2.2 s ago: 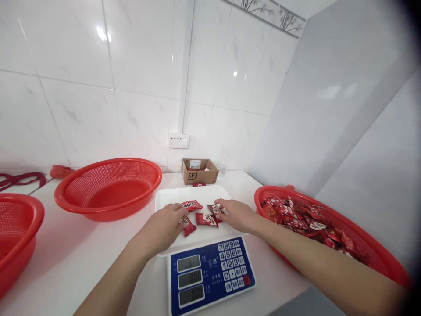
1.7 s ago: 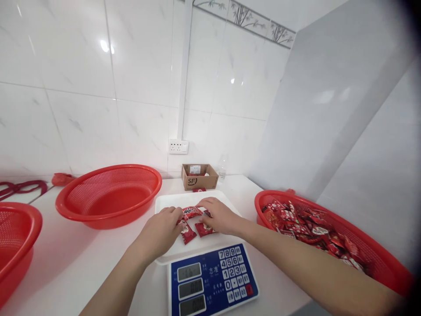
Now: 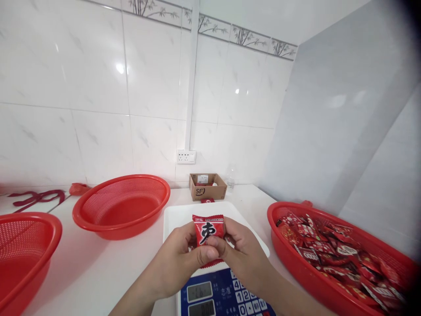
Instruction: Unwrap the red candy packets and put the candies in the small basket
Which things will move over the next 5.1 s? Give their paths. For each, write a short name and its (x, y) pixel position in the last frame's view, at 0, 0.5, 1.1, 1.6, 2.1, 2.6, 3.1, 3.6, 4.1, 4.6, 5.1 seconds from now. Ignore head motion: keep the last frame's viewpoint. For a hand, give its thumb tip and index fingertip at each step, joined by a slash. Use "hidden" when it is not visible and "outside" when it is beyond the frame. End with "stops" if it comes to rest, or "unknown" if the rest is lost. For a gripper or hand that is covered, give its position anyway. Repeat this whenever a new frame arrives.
red candy packet with black character: (209, 232) (207, 240) (216, 244) (215, 248) (223, 245) (215, 237) (213, 231) (213, 236) (216, 238) (217, 235) (218, 240)
left hand: (222, 244)/(222, 244) (224, 247)/(227, 252) (214, 239)/(243, 261) (219, 249)/(229, 286) (219, 255)/(217, 258) (220, 247)/(220, 261) (214, 247)/(219, 253) (213, 249)/(222, 261) (219, 252)/(225, 267) (220, 247)/(224, 257) (216, 250)/(217, 266)
right hand: (207, 233)/(206, 243) (207, 258)/(198, 256) (211, 252)/(211, 274) (210, 270)/(212, 283) (222, 256)/(203, 249) (217, 247)/(211, 265) (214, 241)/(202, 251) (216, 246)/(212, 259) (214, 244)/(211, 264) (224, 246)/(220, 259) (222, 249)/(218, 263)

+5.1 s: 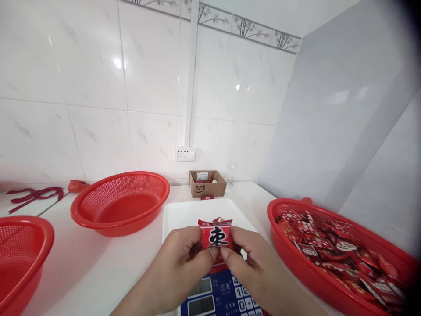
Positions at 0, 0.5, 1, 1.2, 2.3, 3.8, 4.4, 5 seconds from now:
red candy packet with black character: (216, 237) (218, 241) (216, 250) (217, 250) (219, 267) (208, 214) stops
left hand: (214, 247)/(215, 263) (218, 248)/(220, 259) (215, 250)/(221, 263) (215, 247)/(217, 263) (221, 247)/(218, 261) (179, 205)/(179, 202) (192, 210)/(190, 209) (192, 211)/(186, 207)
right hand: (221, 246)/(217, 260) (223, 250)/(218, 259) (221, 252)/(225, 265) (221, 250)/(227, 264) (217, 247)/(224, 267) (192, 254)/(190, 229) (204, 231)/(201, 216) (285, 237)/(281, 230)

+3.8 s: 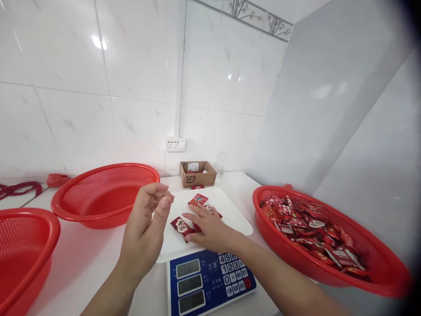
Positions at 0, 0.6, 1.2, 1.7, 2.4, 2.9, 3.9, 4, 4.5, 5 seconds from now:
dark red candy packet with white label: (213, 212) (213, 212) (213, 212) (213, 212) (213, 212) (213, 212) (204, 212) (203, 211) (198, 208) (195, 204)
small red candy packet with round logo: hidden hidden hidden (268, 213) (241, 204) (193, 216) (193, 216) (193, 216) hidden hidden
left hand: (166, 194)/(167, 190) (180, 197)/(178, 197) (180, 199)/(175, 196) (182, 202)/(175, 198) (182, 201)/(178, 199) (176, 198)/(173, 195) (179, 200)/(178, 199) (180, 200)/(179, 199) (193, 206)/(191, 210) (191, 205)/(193, 205)
right hand: (183, 240)/(181, 217) (194, 219)/(192, 205) (267, 219)/(264, 214) (261, 216)/(260, 211) (236, 197)/(236, 194) (202, 201)/(202, 195) (198, 215)/(197, 210) (197, 214)/(197, 209) (195, 214)/(192, 204) (196, 209)/(200, 211)

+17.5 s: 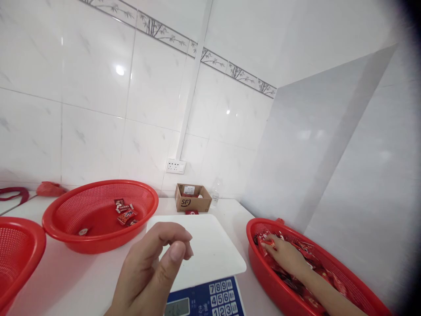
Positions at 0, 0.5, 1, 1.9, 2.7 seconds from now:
orange-red candy packet with gold print: (267, 243) (221, 232) (191, 219) (205, 222) (204, 226)
red candy packet with white pattern: hidden (239, 233) (231, 225) stops
left hand: (182, 237)/(190, 247) (226, 260)/(213, 220) (193, 209)/(188, 206) (203, 218)/(204, 217) (197, 214)/(197, 213)
right hand: (263, 235)/(266, 241) (225, 218)/(222, 223) (223, 210)/(216, 214) (214, 213)/(211, 228) (211, 219)/(208, 226)

